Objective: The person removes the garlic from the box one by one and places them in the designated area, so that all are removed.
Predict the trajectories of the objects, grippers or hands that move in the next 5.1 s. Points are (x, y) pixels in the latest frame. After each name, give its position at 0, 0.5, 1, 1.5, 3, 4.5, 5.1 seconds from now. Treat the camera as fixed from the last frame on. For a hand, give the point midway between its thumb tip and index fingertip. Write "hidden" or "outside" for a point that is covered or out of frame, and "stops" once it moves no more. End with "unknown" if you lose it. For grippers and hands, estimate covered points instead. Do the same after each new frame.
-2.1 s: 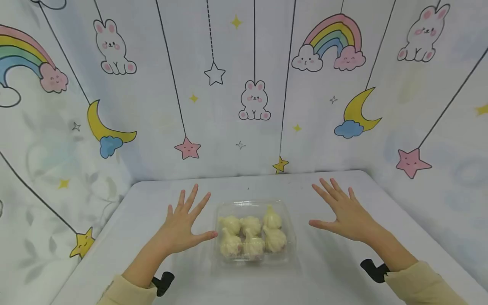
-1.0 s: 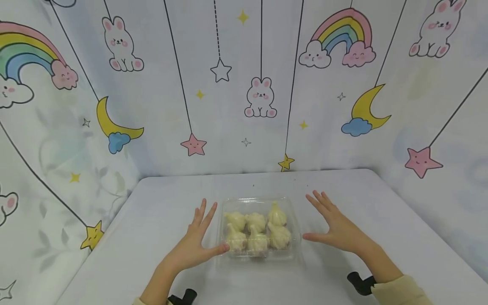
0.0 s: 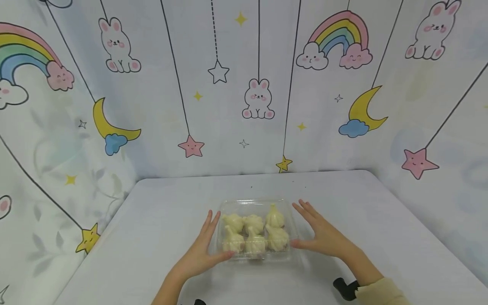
right hand: (294, 224) (289, 230) (286, 233) (285, 236) (285, 235) (286, 232) (285, 231)

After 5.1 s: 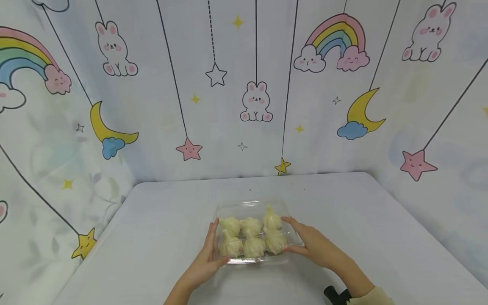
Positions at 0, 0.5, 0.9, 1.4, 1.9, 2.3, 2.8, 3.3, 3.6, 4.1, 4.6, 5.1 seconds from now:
right hand: (284, 234) (284, 231) (283, 230) (283, 228) (282, 227) (285, 219) (287, 201) (285, 184) (284, 177) (289, 170) (286, 171) (280, 181)

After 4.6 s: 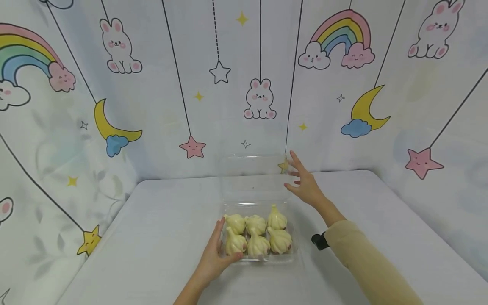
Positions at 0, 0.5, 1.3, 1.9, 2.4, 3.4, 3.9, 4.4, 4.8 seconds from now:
right hand: (290, 169) (284, 179) (281, 191) unknown

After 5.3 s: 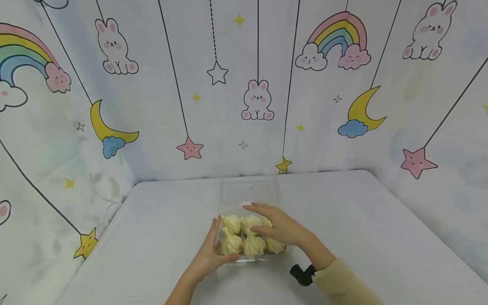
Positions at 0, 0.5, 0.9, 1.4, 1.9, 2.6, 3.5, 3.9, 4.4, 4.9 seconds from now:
garlic bulb: (232, 224) (232, 224) (232, 224) (232, 224) (232, 224) (231, 223) (229, 222) (229, 218) (231, 216) (236, 215)
right hand: (249, 219) (239, 220) (233, 225) (230, 226) (228, 225) (226, 222) (225, 223) (226, 222) (226, 221) (231, 217)

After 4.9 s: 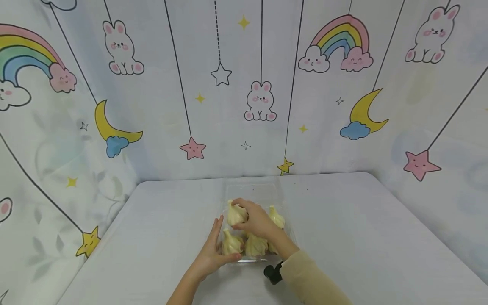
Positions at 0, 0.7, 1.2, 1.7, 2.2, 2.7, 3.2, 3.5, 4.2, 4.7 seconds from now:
garlic bulb: (238, 214) (246, 212) (257, 210) (270, 206) (282, 204) (291, 202) (299, 202) (304, 201) (306, 204) (307, 207)
right hand: (233, 217) (243, 215) (255, 212) (269, 208) (281, 206) (292, 204) (300, 203) (304, 203) (307, 205) (309, 207)

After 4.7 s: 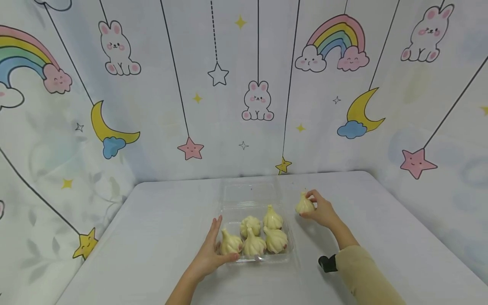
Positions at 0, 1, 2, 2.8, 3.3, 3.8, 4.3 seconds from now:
right hand: (307, 206) (308, 211) (311, 204) (314, 198) (312, 197) (303, 202) (300, 202)

